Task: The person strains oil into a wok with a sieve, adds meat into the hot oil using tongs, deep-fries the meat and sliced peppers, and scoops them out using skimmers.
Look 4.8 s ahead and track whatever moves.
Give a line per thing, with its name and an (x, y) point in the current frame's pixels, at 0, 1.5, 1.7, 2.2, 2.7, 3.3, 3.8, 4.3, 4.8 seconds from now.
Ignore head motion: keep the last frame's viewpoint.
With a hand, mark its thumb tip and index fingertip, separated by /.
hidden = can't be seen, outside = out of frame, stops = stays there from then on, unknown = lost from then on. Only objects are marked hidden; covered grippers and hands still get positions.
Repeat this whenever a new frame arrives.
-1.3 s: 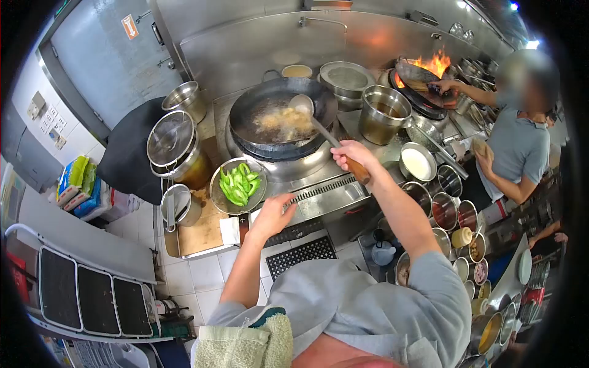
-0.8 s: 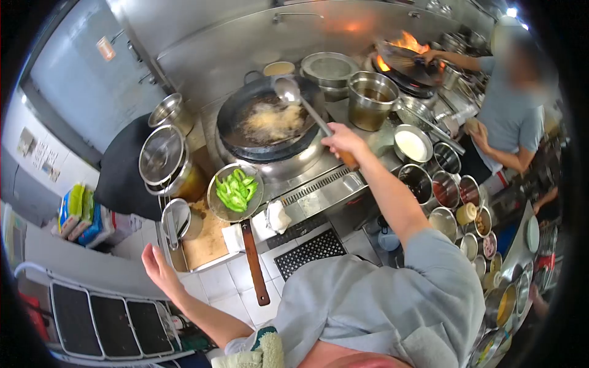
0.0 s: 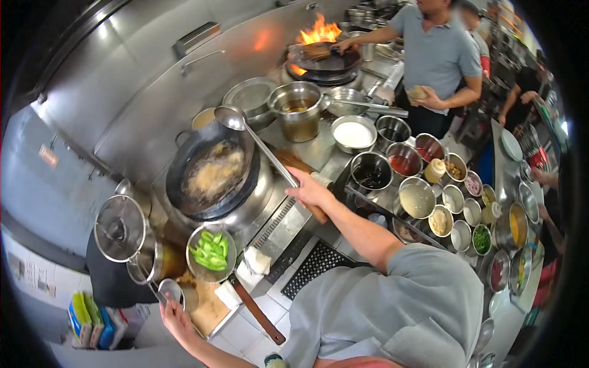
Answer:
long steel ladle with wooden handle: (267, 155) (293, 188) (296, 189) (299, 193) (298, 183) (321, 171) (305, 154) (258, 150) (261, 171)
round wire mesh sieve: (121, 228) (160, 186) (159, 194) (159, 188) (159, 174) (175, 192) (217, 179) (198, 164) (222, 166)
pale fried meat pieces: (214, 172) (214, 172) (214, 172) (214, 172) (214, 172) (214, 172) (219, 170) (210, 160) (227, 162)
left hand: (166, 299)/(167, 292) (204, 284)/(199, 274) (206, 290)/(201, 281) (178, 272)/(176, 266) (162, 249)/(162, 255) (173, 242)/(173, 239) (207, 220)/(212, 216) (186, 226)/(187, 224) (202, 229)/(207, 228)
right hand: (286, 193)/(283, 171) (301, 230)/(305, 205) (307, 232)/(308, 207) (302, 230)/(322, 208) (302, 218)/(307, 212) (349, 218)/(341, 194) (333, 194)/(323, 177) (279, 181)/(272, 168) (282, 205)/(277, 191)

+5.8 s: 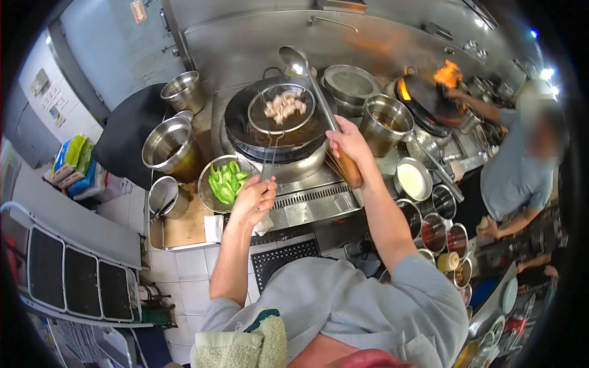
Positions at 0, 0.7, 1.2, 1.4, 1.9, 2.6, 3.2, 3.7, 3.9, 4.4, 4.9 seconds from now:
long steel ladle with wooden handle: (322, 106) (321, 152) (414, 355) outside outside (455, 266) (497, 292) (480, 348) (484, 344) (509, 243) (482, 303)
round wire mesh sieve: (281, 109) (304, 107) (297, 106) (294, 106) (284, 104) (235, 95) (268, 92) (269, 83) (269, 79) (270, 82) (273, 89)
pale fried meat pieces: (284, 107) (297, 106) (464, 264) outside hidden (462, 193) (516, 242) (505, 321) (510, 315) (513, 193) (501, 239)
left hand: (268, 182)/(270, 178) (270, 180)/(273, 179) (300, 179)/(300, 182) (310, 182)/(307, 183) (292, 166)/(289, 175) (237, 163)/(240, 160) (279, 148)/(283, 150) (289, 139)/(289, 141) (278, 133)/(281, 138) (274, 142)/(274, 143) (269, 154)/(270, 154)
right hand: (326, 135)/(323, 124) (329, 158)/(328, 165) outside/(403, 355) outside outside (450, 299)/(448, 278) (484, 320)/(488, 303) (470, 361)/(477, 352) (471, 360)/(479, 346) (507, 270)/(508, 252) (471, 331)/(474, 312)

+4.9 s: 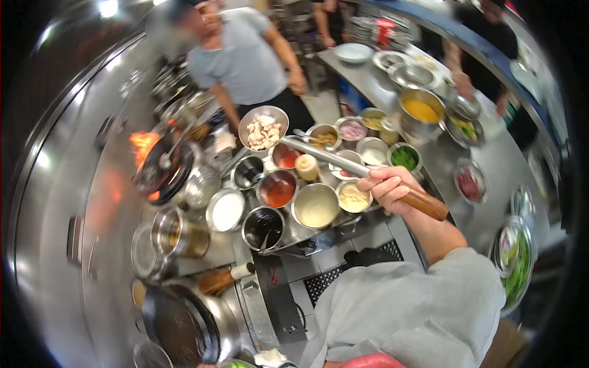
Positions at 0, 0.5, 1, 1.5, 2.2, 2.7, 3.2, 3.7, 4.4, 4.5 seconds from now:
long steel ladle with wooden handle: (339, 162) (424, 85) (435, 62) (428, 54) (417, 45) (443, 85) (365, 200) (273, 349) (274, 314) (272, 313)
round wire mesh sieve: (152, 356) hidden hidden hidden hidden hidden (133, 345) (155, 367) (161, 348) (161, 347)
pale fried meat pieces: (263, 132) (389, 49) (412, 39) (405, 31) (391, 26) (414, 71) hidden hidden hidden hidden
left hand: (205, 363)/(205, 362) (220, 279)/(222, 277) (237, 230)/(239, 228) (245, 210)/(247, 208) (259, 189)/(260, 188) (247, 204)/(248, 202) outside outside outside outside
right hand: (378, 171)/(350, 174) (435, 92)/(424, 91) (449, 75)/(438, 71) (442, 65)/(432, 61) (426, 54)/(423, 54) (448, 109)/(451, 96) (430, 210)/(411, 210) (316, 349)/(289, 342) (312, 322)/(294, 313) (308, 324)/(292, 313)

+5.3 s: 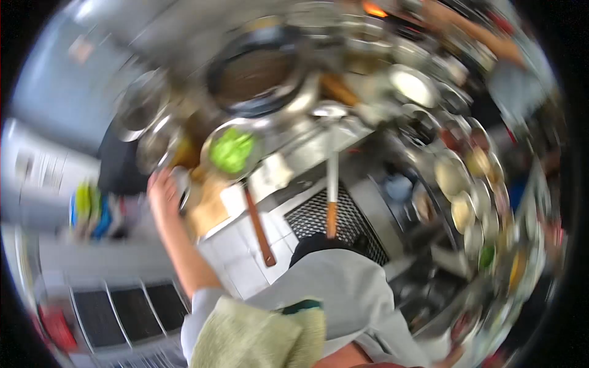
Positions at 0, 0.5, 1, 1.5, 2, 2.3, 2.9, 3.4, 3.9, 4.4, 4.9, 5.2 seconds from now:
round wire mesh sieve: (142, 103) (151, 133) stops
shallow steel meat bowl: (465, 329) (423, 230) (202, 280) (206, 275) (235, 173) (266, 146) (252, 131) (258, 131) (256, 111) (252, 163) (264, 129) (265, 117)
metal tongs with black grips: (180, 202) (180, 202) (180, 202) (186, 199) (310, 118) (297, 123) (272, 57) (273, 62) (248, 19) (245, 47) (266, 105) (256, 41)
left hand: (162, 173)/(165, 169) (173, 218)/(179, 208) (199, 302)/(196, 295) (207, 296)/(202, 287) (234, 199)/(230, 192) (267, 174)/(265, 165) (252, 151)/(249, 145) (252, 155)/(252, 149) (250, 130)/(248, 126) (250, 185)/(246, 177) (258, 154)/(261, 148) (261, 140)/(260, 133)
right hand: (480, 311)/(479, 310) (447, 239)/(448, 229) (179, 199)/(187, 203) (187, 198)/(185, 203) (335, 130)/(331, 116) (327, 114)/(318, 108) (285, 43)/(284, 43) (304, 46)/(286, 38) (274, 3)/outside (258, 37)/(257, 35) (291, 86)/(283, 79) (285, 24)/(278, 19)

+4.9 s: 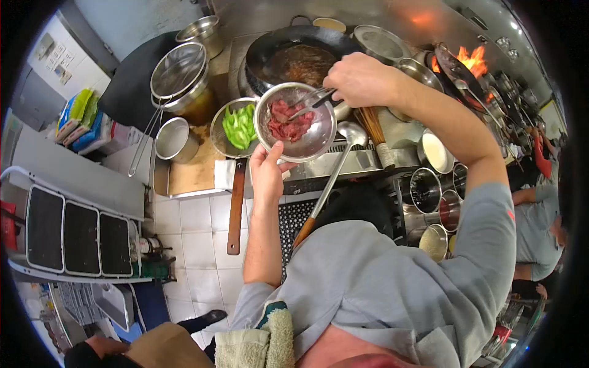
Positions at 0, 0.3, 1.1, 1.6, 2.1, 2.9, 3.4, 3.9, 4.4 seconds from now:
shallow steel meat bowl: (294, 122) (300, 111) (289, 113) (282, 119) (277, 130) (281, 124) (304, 120) (288, 116) (279, 119)
metal tongs with black grips: (311, 101) (337, 39) (320, 73) (314, 48) (315, 63) (339, 59) (321, 105) (330, 36) (329, 55)
left hand: (279, 143)/(283, 139) (286, 131)/(288, 124) (275, 135)/(277, 129) (268, 137)/(271, 131) (260, 151)/(264, 144) (265, 143)/(266, 137) (286, 140)/(293, 134) (274, 134)/(279, 131) (267, 139)/(273, 134)
right hand: (344, 97)/(340, 87) (373, 41)/(368, 32) (347, 67)/(338, 56) (336, 43)/(334, 39) (351, 61)/(340, 46) (352, 54)/(352, 52) (354, 99)/(350, 87) (353, 32)/(349, 29) (361, 57)/(357, 49)

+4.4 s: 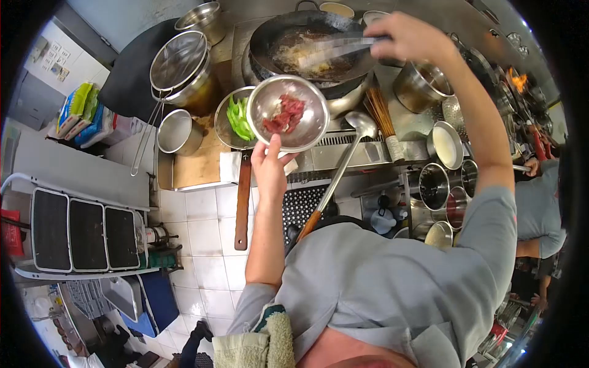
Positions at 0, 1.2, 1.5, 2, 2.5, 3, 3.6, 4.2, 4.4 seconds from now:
shallow steel meat bowl: (287, 114) (309, 111) (309, 113) (286, 125) (305, 117) (304, 114) (332, 100) (301, 140) (345, 185)
metal tongs with black grips: (342, 48) (349, 95) (352, 45) (355, 42) (335, 109) (357, 61) (367, 83) (378, 58) (408, 112)
left hand: (275, 136)/(280, 130) (294, 136)/(300, 129) (293, 134)/(298, 127) (272, 150)/(272, 141) (292, 141)/(296, 134) (291, 140)/(294, 134) (317, 127)/(318, 121) (275, 165)/(276, 156) (306, 186)/(307, 176)
right hand: (377, 52)/(373, 42) (379, 97)/(370, 81) (388, 52)/(381, 41) (373, 44)/(372, 40) (370, 115)/(366, 103) (378, 60)/(378, 54) (394, 82)/(391, 75) (381, 78)/(384, 83) (400, 142)/(403, 136)

